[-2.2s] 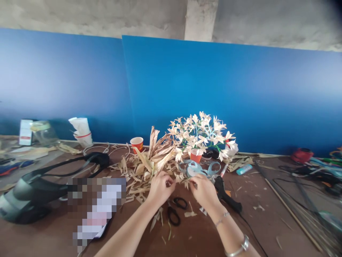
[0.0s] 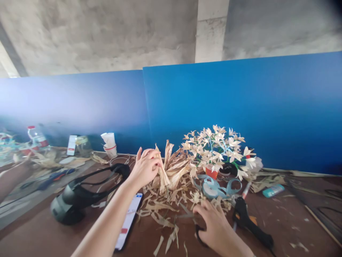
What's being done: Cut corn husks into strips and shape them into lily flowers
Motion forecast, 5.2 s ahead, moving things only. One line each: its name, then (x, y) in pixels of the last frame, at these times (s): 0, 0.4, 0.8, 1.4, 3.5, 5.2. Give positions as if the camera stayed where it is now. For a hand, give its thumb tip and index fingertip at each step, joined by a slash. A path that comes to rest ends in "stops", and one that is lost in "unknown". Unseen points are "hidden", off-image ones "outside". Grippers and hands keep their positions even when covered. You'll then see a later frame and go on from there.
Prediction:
black-handled scissors: (196, 221) (198, 202) (186, 192) (194, 183) (181, 210) (187, 215)
pale dried corn husk: (162, 171) (173, 178) (175, 175) (173, 176) (162, 182) hidden
left hand: (155, 165)/(160, 169) (167, 178)/(170, 182) (171, 184)/(177, 185) (176, 186)/(179, 186) (170, 178)/(170, 190) unknown
right hand: (204, 227)/(195, 216) (192, 202)/(195, 196) (183, 197)/(184, 187) (186, 186)/(192, 176) (173, 211)/(174, 217) (177, 214)/(182, 220)

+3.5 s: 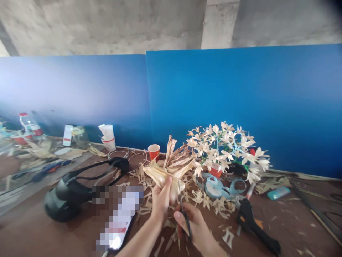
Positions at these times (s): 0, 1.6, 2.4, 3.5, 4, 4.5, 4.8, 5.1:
black-handled scissors: (183, 211) (190, 215) (193, 217) (191, 220) stops
right hand: (176, 212)/(176, 217) (180, 215)/(184, 221) (183, 225)/(188, 225) (182, 230)/(186, 228) (182, 229)/(187, 228) (183, 227)/(189, 230) (181, 227)/(186, 226) (180, 225)/(185, 226)

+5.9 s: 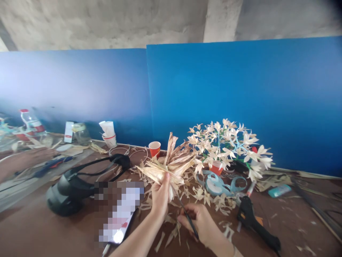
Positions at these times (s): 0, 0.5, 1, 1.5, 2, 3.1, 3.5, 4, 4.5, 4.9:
black-handled scissors: (187, 216) (187, 216) (191, 215) (198, 213) (197, 213) (193, 214) (186, 214) (185, 213) (187, 213) (188, 213)
pale dried corn husk: (162, 176) (162, 176) (162, 175) (169, 176) (173, 178) (161, 175) (160, 178) (159, 178) (160, 178) (162, 176)
left hand: (169, 174)/(165, 193) (169, 174)/(166, 193) (169, 172)/(170, 182) (175, 175)/(175, 176) (180, 179)/(180, 182) (168, 173)/(169, 183) (167, 176)/(168, 197) (166, 176)/(168, 197) (167, 175)/(167, 195) (169, 175)/(168, 195)
right hand: (176, 220)/(182, 221) (175, 219)/(180, 220) (181, 221)/(186, 221) (190, 220)/(192, 222) (190, 219)/(191, 221) (186, 223)/(189, 223) (177, 221)/(181, 221) (177, 221)/(181, 222) (178, 219)/(183, 222) (180, 219)/(185, 222)

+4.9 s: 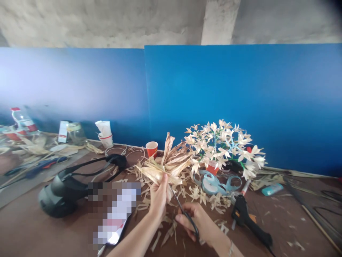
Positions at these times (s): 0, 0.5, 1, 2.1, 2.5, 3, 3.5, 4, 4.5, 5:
black-handled scissors: (184, 212) (184, 212) (186, 212) (188, 213) (190, 214) (190, 214) (189, 215) stops
pale dried corn husk: (159, 176) (160, 176) (163, 175) (167, 176) (169, 178) (168, 175) (167, 175) (166, 174) stops
left hand: (166, 175)/(165, 195) (166, 175)/(165, 195) (168, 174)/(167, 192) (173, 176)/(173, 187) (174, 178)/(174, 187) (170, 176)/(170, 178) (168, 174)/(169, 175) (168, 174)/(169, 175) (167, 174)/(167, 177) (167, 174)/(165, 181)
right hand: (176, 218)/(181, 221) (175, 217)/(181, 220) (176, 217)/(183, 221) (180, 220)/(186, 223) (182, 222)/(187, 223) (183, 221)/(186, 221) (182, 224)/(184, 225) (183, 224)/(185, 224) (181, 224)/(185, 223) (180, 221)/(184, 222)

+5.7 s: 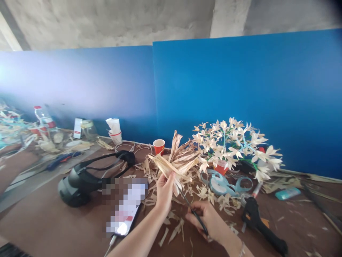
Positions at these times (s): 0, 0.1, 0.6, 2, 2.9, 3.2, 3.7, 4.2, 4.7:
black-handled scissors: (193, 212) (194, 212) (196, 211) (198, 211) (203, 213) (204, 213) (204, 213) (203, 213) (201, 199)
pale dried corn husk: (170, 170) (172, 170) (173, 170) (172, 170) (179, 174) (180, 176) (182, 178) (179, 175) (182, 177)
left hand: (174, 172)/(173, 180) (175, 172)/(174, 179) (178, 174)/(176, 181) (175, 172)/(175, 175) (181, 176)/(181, 179) (184, 179)/(182, 181) (185, 180)/(184, 184) (181, 176)/(181, 178) (187, 181)/(186, 183)
right hand: (184, 216)/(190, 219) (184, 215)/(190, 217) (184, 213)/(190, 215) (191, 216)/(193, 218) (195, 216)/(196, 218) (194, 216)/(196, 218) (195, 216)/(197, 219) (194, 215)/(196, 216) (189, 201)/(195, 196)

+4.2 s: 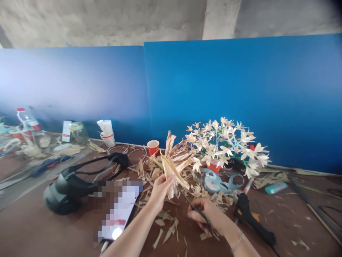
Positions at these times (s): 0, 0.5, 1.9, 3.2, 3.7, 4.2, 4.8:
black-handled scissors: (197, 211) (195, 197) (189, 205) (191, 205) (192, 205) (193, 209) (193, 211)
pale dried corn husk: (173, 175) (176, 177) (167, 171) (168, 170) (169, 169) (169, 169) (171, 172)
left hand: (175, 176)/(175, 178) (181, 181)/(180, 183) (174, 176)/(173, 175) (173, 174)/(173, 176) (173, 174)/(174, 176) (174, 174)/(174, 179) (174, 177)/(174, 183)
right hand: (188, 214)/(190, 216) (183, 200)/(189, 196) (179, 206)/(181, 209) (180, 208)/(185, 211) (180, 210)/(187, 213) (181, 213)/(187, 215) (185, 216)/(188, 220)

